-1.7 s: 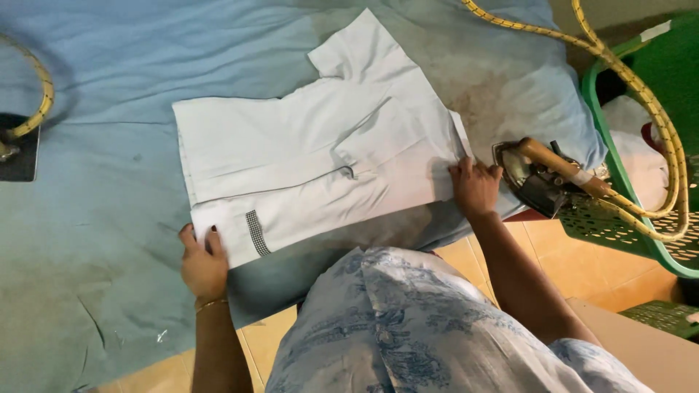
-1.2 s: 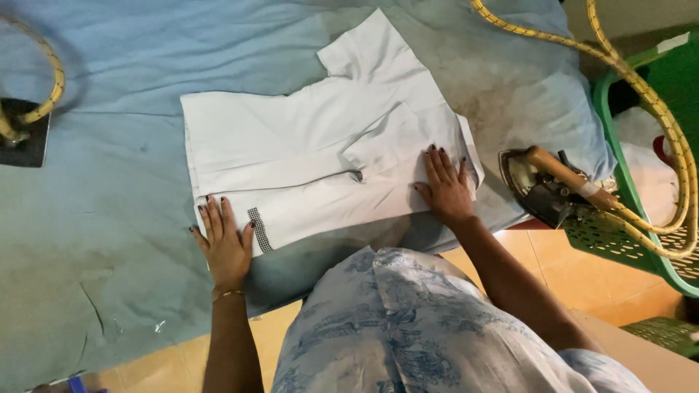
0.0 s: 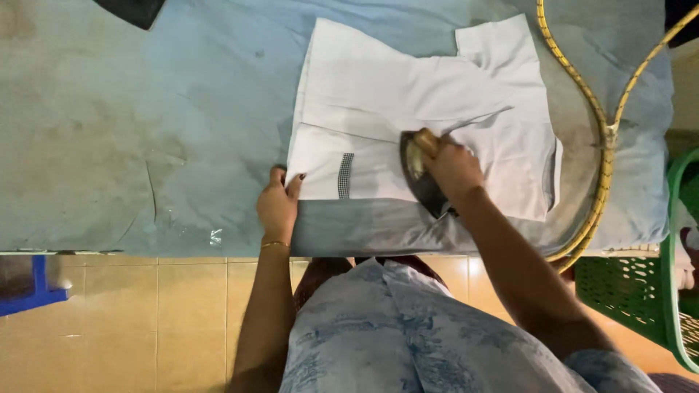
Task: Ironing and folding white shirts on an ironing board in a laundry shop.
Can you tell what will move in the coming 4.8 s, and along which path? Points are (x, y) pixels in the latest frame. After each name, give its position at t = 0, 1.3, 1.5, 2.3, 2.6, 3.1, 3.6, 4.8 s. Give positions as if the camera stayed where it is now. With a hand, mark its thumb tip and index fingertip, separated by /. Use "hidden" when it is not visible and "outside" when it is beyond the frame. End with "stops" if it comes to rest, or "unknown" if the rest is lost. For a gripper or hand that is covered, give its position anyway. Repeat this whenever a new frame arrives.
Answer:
white short-sleeved shirt with checkered trim: (421, 126) (421, 126) (438, 141) (451, 141) (451, 141) (451, 141) (451, 141) (481, 118)
steam iron with taped wooden handle: (429, 172) (597, 213) (617, 196) (627, 191) (551, 193) (512, 169) (539, 125) (612, 109)
left hand: (301, 177)/(284, 175) (428, 142)/(422, 128) (483, 142)/(479, 127) (489, 205)/(511, 181) (449, 176)/(457, 143) (356, 171)/(342, 140) (361, 175)/(351, 146) (336, 95)/(337, 85)
right hand: (419, 157)/(442, 151) (593, 197)/(623, 173) (618, 186)/(664, 163) (630, 180)/(645, 160) (544, 189)/(580, 164) (509, 165)/(515, 152) (538, 109)/(551, 104) (567, 88)/(574, 74)

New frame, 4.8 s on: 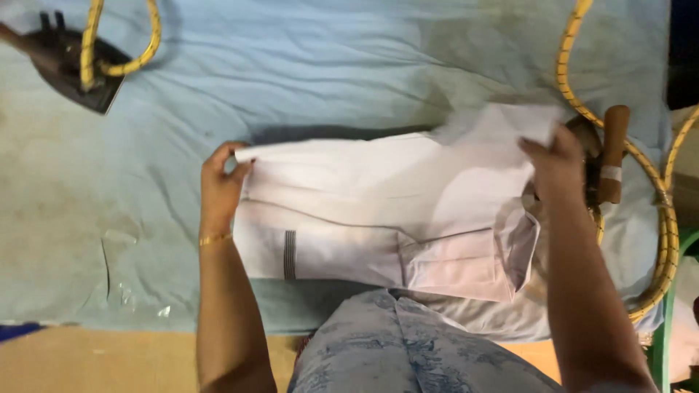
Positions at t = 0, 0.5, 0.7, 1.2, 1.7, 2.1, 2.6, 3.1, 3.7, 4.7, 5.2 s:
white short-sleeved shirt with checkered trim: (388, 207) (373, 237) (374, 243) (383, 254) (379, 256) (356, 257) (341, 261) (348, 266) stops
steam iron with taped wooden handle: (595, 162) (595, 162) (595, 162) (595, 162) (595, 162) (595, 162) (595, 162) (595, 162) (561, 202) hidden hidden
left hand: (252, 163)/(251, 153) (232, 217)/(243, 194) (253, 191)/(246, 169) (282, 203)/(275, 183) (436, 229)/(432, 221) (395, 217)/(388, 200) (400, 226)/(398, 208) (396, 238)/(393, 206) (272, 225)/(255, 198) (307, 218)/(294, 191) (296, 213)/(281, 183)
right hand: (519, 148)/(528, 133) (511, 244)/(508, 236) (512, 211)/(517, 214) (515, 207)/(530, 208) (484, 222)/(481, 213) (487, 221)/(489, 204) (465, 239)/(466, 223) (479, 240)/(493, 227) (579, 205)/(583, 198) unknown

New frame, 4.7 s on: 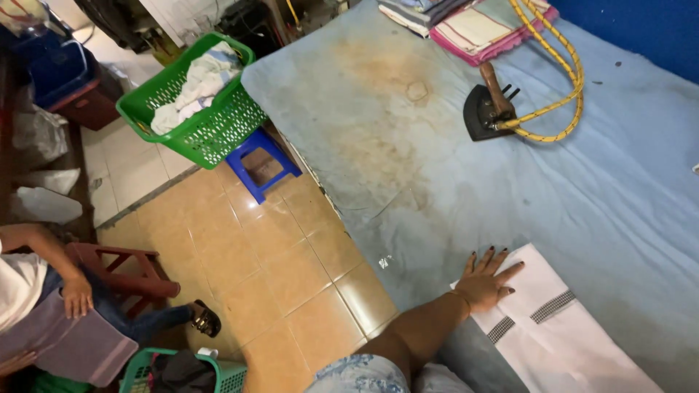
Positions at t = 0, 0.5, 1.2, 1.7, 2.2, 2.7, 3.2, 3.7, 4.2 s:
white short-sleeved shirt with checkered trim: (579, 355) (579, 355) (575, 363) outside outside outside outside (578, 365) (578, 365)
left hand: (511, 290)/(521, 263) (508, 279)/(519, 250) (494, 265)/(486, 239) (493, 260)/(500, 234) outside (562, 377)/(555, 358) (601, 344)/(598, 314) (535, 305)/(555, 271) (490, 303)/(491, 297)

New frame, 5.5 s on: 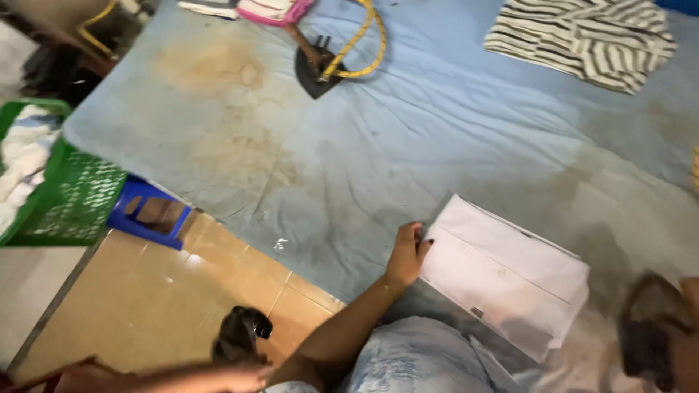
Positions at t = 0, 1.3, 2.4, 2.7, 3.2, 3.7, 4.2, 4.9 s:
white short-sleeved shirt with checkered trim: (505, 277) (520, 217) (509, 236) (466, 216) (456, 199) (472, 179) (545, 26) outside
steam iron with taped wooden handle: (659, 330) (659, 280) (618, 237) (657, 263) (664, 260) stops
left hand: (427, 244)/(420, 228) (447, 247)/(454, 222) (439, 250)/(432, 238) (402, 207)/(392, 191) (406, 209)/(398, 198) (440, 164)/(432, 134) (486, 9)/outside (455, 31)/(451, 9)
right hand: (622, 275)/(644, 251) (688, 258)/outside (636, 218)/(660, 209) (691, 253)/outside (470, 267)/(452, 272) (524, 184)/(492, 175) (651, 49)/(609, 39) (600, 55)/(587, 61)

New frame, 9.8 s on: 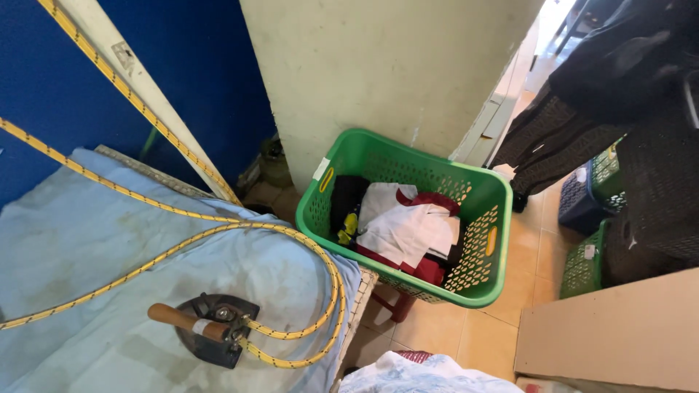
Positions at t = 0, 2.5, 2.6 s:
white garment with maroon trim: (406, 227) (414, 206) (415, 222)

